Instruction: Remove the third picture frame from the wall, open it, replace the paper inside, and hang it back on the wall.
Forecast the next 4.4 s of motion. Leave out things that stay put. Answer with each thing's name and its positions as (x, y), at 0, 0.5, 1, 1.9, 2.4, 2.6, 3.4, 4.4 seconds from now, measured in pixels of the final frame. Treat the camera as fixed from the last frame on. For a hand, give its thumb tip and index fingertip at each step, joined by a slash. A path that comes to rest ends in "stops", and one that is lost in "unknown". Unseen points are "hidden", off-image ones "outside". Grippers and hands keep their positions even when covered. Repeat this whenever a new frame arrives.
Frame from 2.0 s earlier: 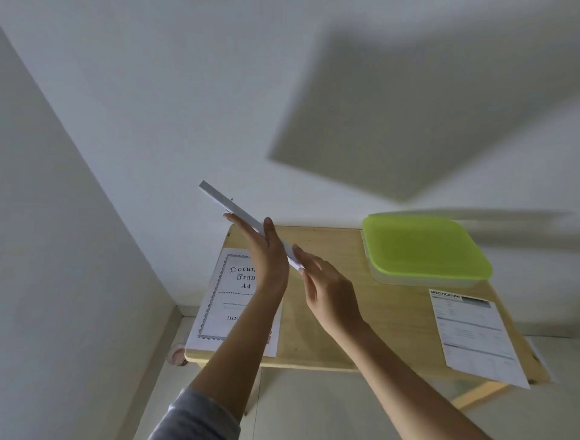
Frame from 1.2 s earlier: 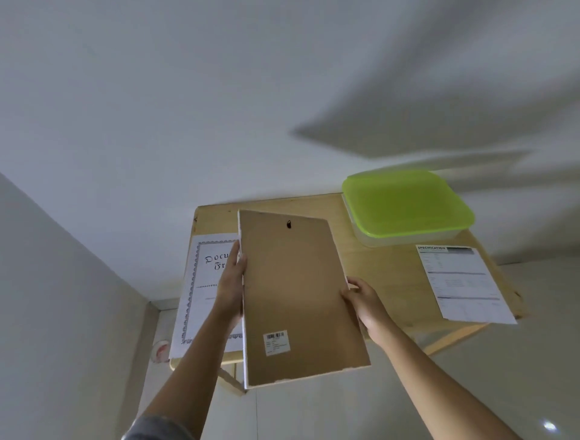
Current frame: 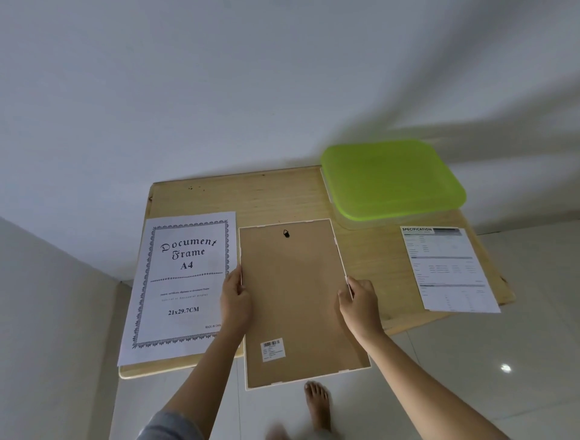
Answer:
white picture frame: (296, 298) (297, 289) (293, 279) (279, 286) (280, 280) (280, 280) (283, 283) (285, 293)
brown backing board: (296, 298) (298, 296) (295, 290) (283, 292) (286, 290) (287, 291) (286, 287) (279, 268)
left hand: (242, 288)/(241, 264) (242, 236)/(243, 223) (248, 226)/(250, 226) (254, 225)/(252, 227) (237, 229)/(240, 229) (232, 229)/(235, 228) (223, 234)/(223, 233) (213, 217)/(218, 215)
right hand: (344, 292)/(345, 286) (309, 255)/(307, 242) (281, 237)/(277, 234) (273, 233)/(271, 236) (275, 231)/(272, 233) (275, 232)/(271, 233) (275, 226)/(273, 226) (271, 206)/(268, 207)

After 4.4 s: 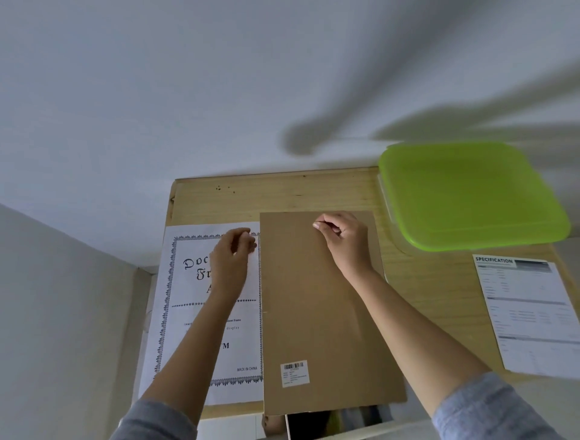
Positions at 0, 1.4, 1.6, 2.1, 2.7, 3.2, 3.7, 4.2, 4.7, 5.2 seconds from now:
white picture frame: (333, 339) (333, 339) (333, 339) (333, 339) (333, 339) (333, 339) (333, 339) (333, 339) (307, 339) (305, 341)
brown backing board: (326, 304) (511, 405) (502, 389) (466, 371) (452, 367) (454, 362) (450, 366) stops
car photo print: (333, 421) (333, 421) (333, 421) (333, 421) (333, 421) (333, 421) (333, 421) (333, 421) (333, 421) (305, 341)
specification sheet: (530, 312) (530, 312) (530, 312) (530, 312) (535, 313) (549, 310) (556, 313) stops
left hand: (248, 234)/(254, 231) (444, 346)/(419, 306) (440, 350)/(415, 313) (431, 346)/(398, 316) (456, 364)/(396, 314) (449, 353)/(396, 307) (436, 339)/(397, 304) (347, 348)/(318, 307) outside/(243, 360) outside/(242, 358)
right hand: (319, 224)/(314, 225) (571, 361)/(561, 337) (560, 350)/(553, 331) (516, 333)/(512, 314) (512, 346)/(502, 321) (511, 349)/(504, 327) (516, 348)/(508, 328) (420, 337)/(414, 311) (331, 369)/(369, 340) (331, 377)/(367, 345)

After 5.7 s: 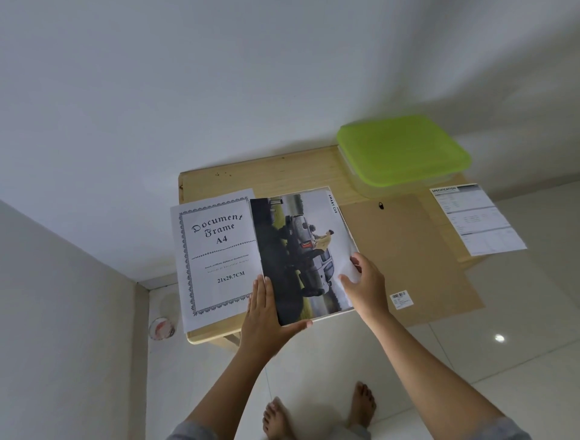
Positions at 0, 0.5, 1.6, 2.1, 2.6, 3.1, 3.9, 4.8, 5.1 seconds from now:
car photo print: (304, 252) (304, 251) (310, 242) (371, 207) (470, 228) (489, 237) (488, 233) (451, 214) (451, 214)
left hand: (312, 319)/(264, 274) (310, 320)/(262, 274) (304, 305)/(268, 271) (349, 251)/(325, 221) (461, 261)/(440, 228) (488, 268)/(456, 239) (485, 256)/(460, 235) (216, 279)/(194, 266) (212, 297)/(179, 285)
right hand: (339, 274)/(351, 254) (353, 264)/(354, 244) (358, 264)/(361, 236) (418, 242)/(426, 218) (528, 248)/(531, 223) (548, 247)/(543, 228) (542, 244)/(535, 241) (275, 260)/(271, 241) (259, 278)/(261, 251)

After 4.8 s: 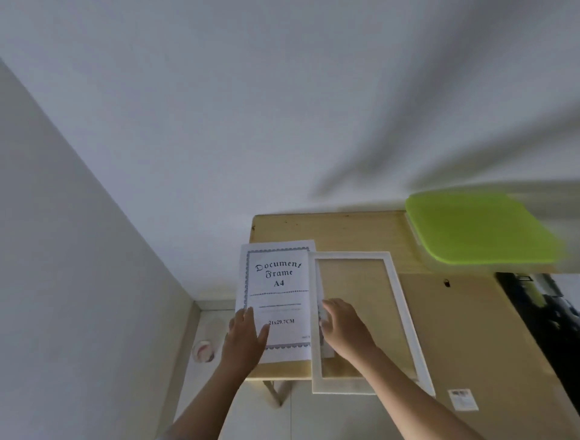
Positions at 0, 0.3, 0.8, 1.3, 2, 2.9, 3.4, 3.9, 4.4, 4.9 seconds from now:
white picture frame: (361, 316) (361, 316) (362, 307) (363, 304) (362, 302) (358, 306) stops
white "Document Frame A4" sheet: (279, 299) (280, 300) (279, 297) (275, 292) (250, 303) (317, 260) (363, 309) (361, 305) (359, 303) (355, 303)
left hand: (268, 321)/(252, 303) (260, 337)/(235, 317) (237, 330)/(240, 314) (227, 324)/(230, 309) (200, 328)/(201, 317) (314, 300)/(322, 293) (355, 332)/(341, 302) (369, 333)/(337, 297) (361, 323)/(335, 294) (333, 317)/(308, 292)
right hand: (326, 317)/(324, 296) (307, 330)/(313, 304) (310, 319)/(313, 295) (310, 317)/(312, 293) (310, 316)/(312, 292) (342, 264)/(333, 237) (421, 305)/(398, 277) (405, 308)/(399, 292) (374, 311)/(372, 290) (390, 313)/(394, 297)

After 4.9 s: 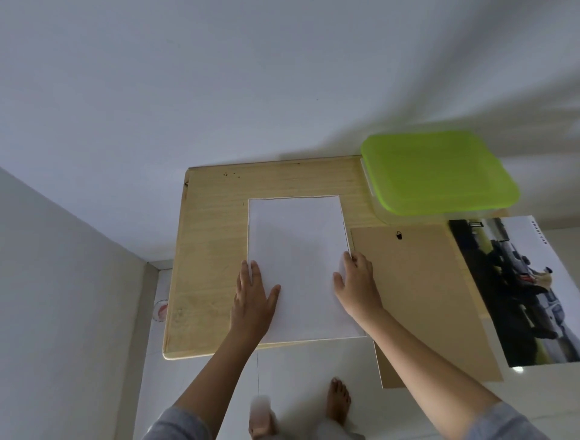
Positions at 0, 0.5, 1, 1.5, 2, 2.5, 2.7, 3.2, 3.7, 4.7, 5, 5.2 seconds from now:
white picture frame: (303, 265) (294, 265) stops
brown backing board: (421, 298) (421, 298) (421, 298) (425, 303) (422, 303) (440, 307) (423, 306) (306, 284) (296, 271) (290, 269) stops
left hand: (276, 283)/(249, 258) (268, 285)/(241, 261) (326, 272)/(305, 244) (401, 305)/(371, 278) (395, 300)/(369, 281) (405, 291)/(382, 280) (384, 286)/(358, 267) (274, 268)/(253, 258) (263, 268)/(254, 256) (259, 264)/(236, 245) stops
right hand: (338, 273)/(345, 255) (331, 273)/(337, 254) (397, 277)/(405, 258) (458, 298)/(461, 284) (464, 304)/(468, 281) (482, 295)/(485, 277) (465, 291)/(470, 273) (350, 266)/(355, 250) (340, 256)/(344, 245) (333, 255)/(339, 241) (328, 256)/(336, 238) (327, 256)/(336, 237)

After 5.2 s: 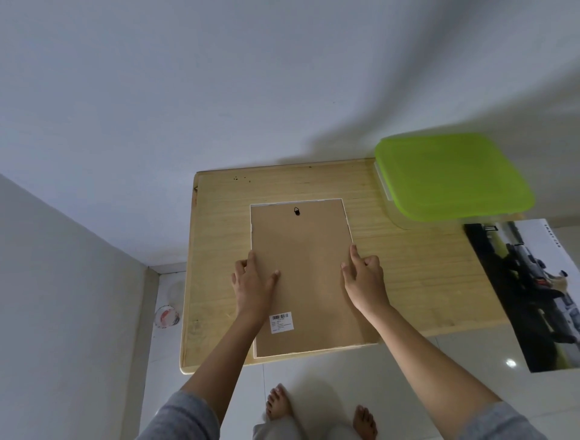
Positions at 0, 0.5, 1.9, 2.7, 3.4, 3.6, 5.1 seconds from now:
white picture frame: (306, 273) (304, 273) (306, 270) (305, 270) (305, 267) (302, 258) (305, 256)
brown backing board: (306, 273) (304, 273) (306, 270) (305, 269) (305, 267) (302, 258) (305, 256)
left hand: (277, 268)/(251, 249) (276, 268)/(251, 248) (297, 348)/(252, 280) (287, 329)/(252, 285) (288, 311)/(252, 279) (290, 301)/(251, 265) (287, 299)/(252, 260)
right hand: (344, 262)/(352, 243) (336, 265)/(353, 241) (326, 325)/(358, 265) (333, 324)/(362, 275) (318, 308)/(341, 278) (317, 282)/(335, 254) (343, 264)/(350, 240)

